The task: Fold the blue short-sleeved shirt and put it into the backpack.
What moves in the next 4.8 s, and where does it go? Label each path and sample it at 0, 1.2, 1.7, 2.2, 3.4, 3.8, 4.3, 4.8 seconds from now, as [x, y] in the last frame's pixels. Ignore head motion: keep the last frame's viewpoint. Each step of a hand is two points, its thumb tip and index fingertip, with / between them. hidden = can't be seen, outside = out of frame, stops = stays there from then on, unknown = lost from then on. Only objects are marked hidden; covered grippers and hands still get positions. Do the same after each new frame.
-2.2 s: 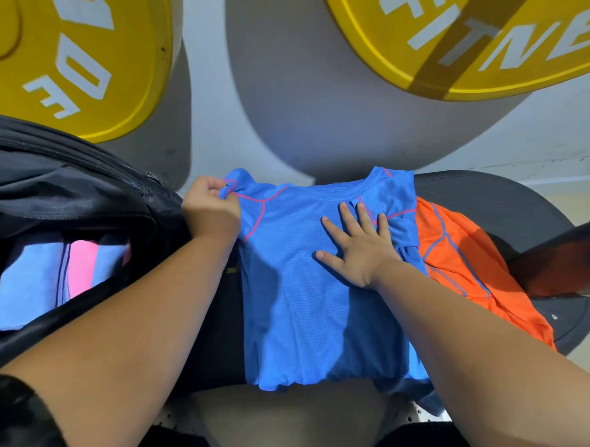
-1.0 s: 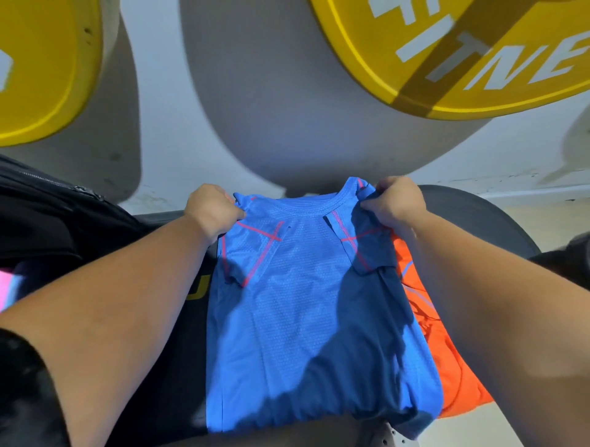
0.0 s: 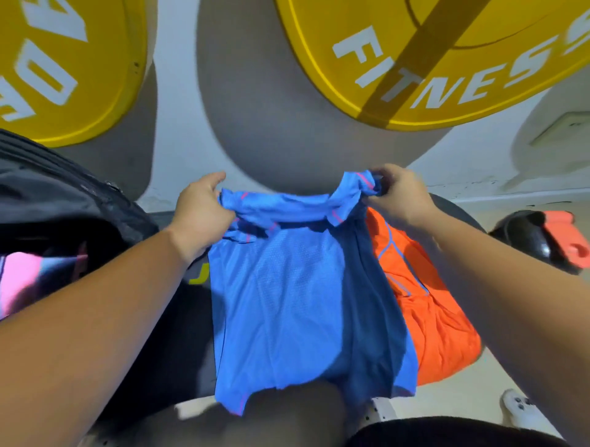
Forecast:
blue short-sleeved shirt: [306, 290] [308, 314] [305, 305] [304, 283] [299, 324] [298, 317] [306, 318] [304, 315]
left hand: [229, 213]/[224, 176] [236, 257]/[231, 239] [222, 232]/[218, 229] [221, 207]/[225, 207] [256, 316]/[245, 312] [273, 322]/[249, 276] [272, 328]/[248, 276] [233, 311]/[210, 290]
right hand: [365, 197]/[365, 183] [343, 243]/[351, 223] [355, 226]/[359, 217] [379, 209]/[375, 198] [331, 303]/[342, 291] [308, 310]/[331, 269] [339, 300]/[362, 258] [264, 325]/[283, 278]

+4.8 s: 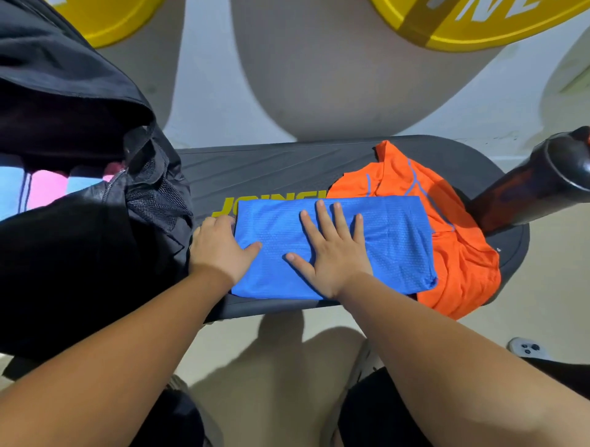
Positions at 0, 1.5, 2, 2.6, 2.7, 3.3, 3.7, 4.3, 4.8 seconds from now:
blue short-sleeved shirt: [327, 247] [343, 250] [387, 251] [388, 240] [388, 241] [386, 244] [378, 240] [381, 248] [382, 250]
left hand: [257, 242]/[233, 223] [302, 221]/[318, 179] [413, 223]/[417, 200] [422, 287]/[389, 218] [420, 291]/[387, 216] [396, 281]/[363, 217] [400, 287]/[359, 218] [363, 220]/[354, 192] [355, 226]/[343, 206]
right hand: [290, 252]/[307, 211] [339, 230]/[342, 198] [438, 223]/[423, 194] [411, 224]/[411, 198] [402, 231]/[407, 214] [432, 249]/[444, 260] [382, 255]/[381, 218] [395, 210]/[396, 189] [392, 226]/[406, 209]

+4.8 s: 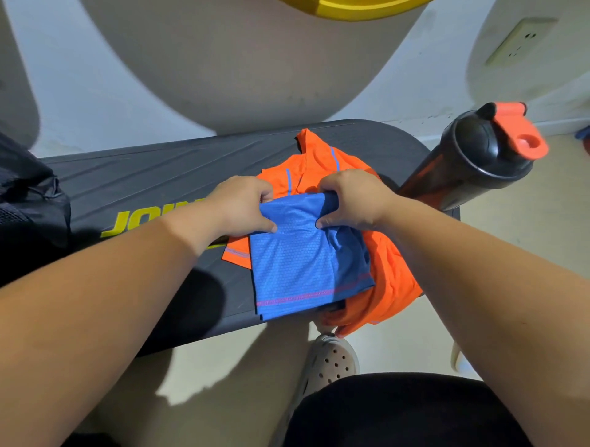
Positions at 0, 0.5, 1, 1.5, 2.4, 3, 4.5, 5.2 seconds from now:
blue short-sleeved shirt: [307, 253] [308, 254] [303, 252] [273, 227] [273, 268] [255, 264] [205, 301] [236, 293]
left hand: [277, 230]/[258, 209] [274, 230]/[255, 211] [258, 219]/[256, 211] [235, 199]/[226, 191] [275, 258]/[278, 227] [249, 256]/[251, 221] [205, 278]/[202, 234] [242, 285]/[237, 258]
right hand: [317, 225]/[330, 205] [318, 224]/[314, 192] [319, 207]/[320, 198] [311, 196]/[312, 183] [289, 245]/[303, 233] [285, 256]/[296, 215] [217, 312]/[223, 313] [267, 290]/[252, 277]

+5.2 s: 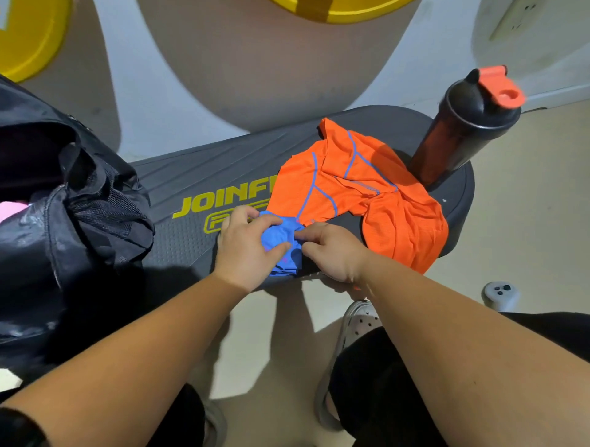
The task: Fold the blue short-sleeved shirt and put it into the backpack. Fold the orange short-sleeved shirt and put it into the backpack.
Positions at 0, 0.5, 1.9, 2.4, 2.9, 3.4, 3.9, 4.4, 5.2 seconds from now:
blue short-sleeved shirt: [281, 243] [284, 245] outside [10, 210] [28, 213] [36, 215] [16, 216] stops
orange short-sleeved shirt: [364, 189] [364, 189] [364, 189] [364, 189] [364, 189] [364, 189] [364, 189] [349, 189] [347, 187]
black backpack: [65, 221] [65, 221] [3, 217] [27, 221] [43, 225] [50, 230] [49, 213] stops
left hand: [284, 244]/[278, 224] [288, 252]/[294, 219] outside outside [3, 217]/[6, 189] [14, 213]/[16, 187] [20, 193]/[26, 183] [291, 205]/[285, 182] [316, 191]/[295, 156]
right hand: [305, 246]/[291, 239] [309, 238]/[299, 244] outside outside outside outside [105, 145]/[47, 86] [345, 202]/[355, 174] [347, 169]/[359, 178]

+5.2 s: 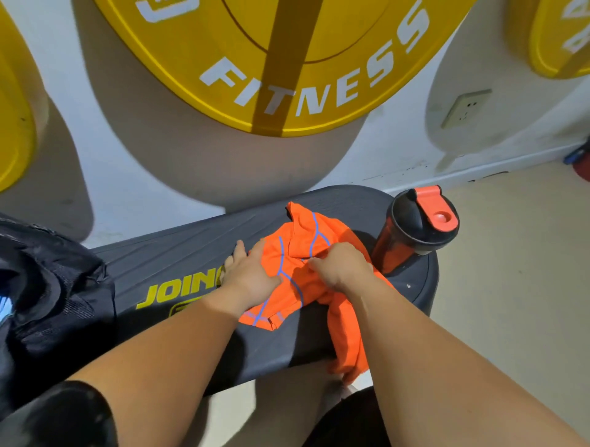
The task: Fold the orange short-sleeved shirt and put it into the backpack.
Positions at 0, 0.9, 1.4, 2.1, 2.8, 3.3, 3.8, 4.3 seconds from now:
orange short-sleeved shirt: [313, 272] [283, 322] [237, 332] [249, 329] [252, 327] [254, 327] [250, 316] [248, 289]
left hand: [282, 278]/[263, 241] [182, 303]/[191, 310] [115, 286]/[107, 295] [208, 321]/[194, 280] [197, 305]/[182, 276] [185, 281]/[177, 284] [190, 262]/[170, 268] [179, 209]/[169, 210]
right hand: [311, 258]/[325, 263] [300, 264]/[302, 277] [315, 239]/[311, 250] [319, 301]/[311, 286] [288, 271]/[300, 261] [290, 243]/[294, 241] [304, 240]/[305, 242] [296, 188]/[303, 182]

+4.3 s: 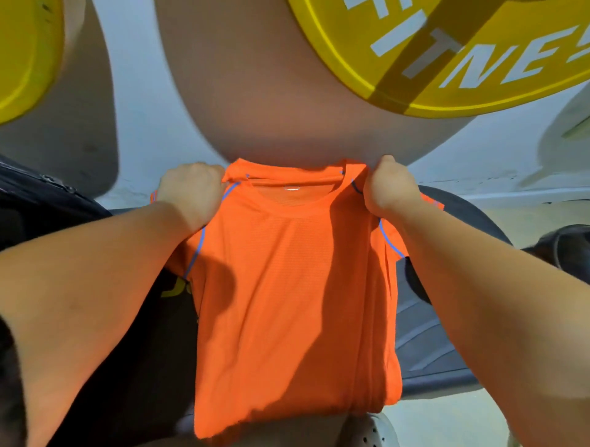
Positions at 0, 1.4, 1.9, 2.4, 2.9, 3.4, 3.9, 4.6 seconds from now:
orange short-sleeved shirt: [295, 295] [295, 302] [295, 307] [297, 302] [299, 306] [308, 307] [305, 312] [297, 302]
left hand: [225, 180]/[212, 179] [159, 222]/[155, 227] [220, 246]/[225, 239] [222, 239]/[205, 224] [267, 245]/[264, 211] [299, 258]/[286, 221] [291, 248]/[282, 213] [220, 198]/[204, 205]
right hand: [374, 181]/[383, 174] [249, 296]/[263, 249] [265, 291]/[270, 255] [258, 301]/[264, 255] [261, 296]/[266, 255] [385, 226]/[403, 219] [341, 225]/[371, 190] [352, 188]/[368, 196]

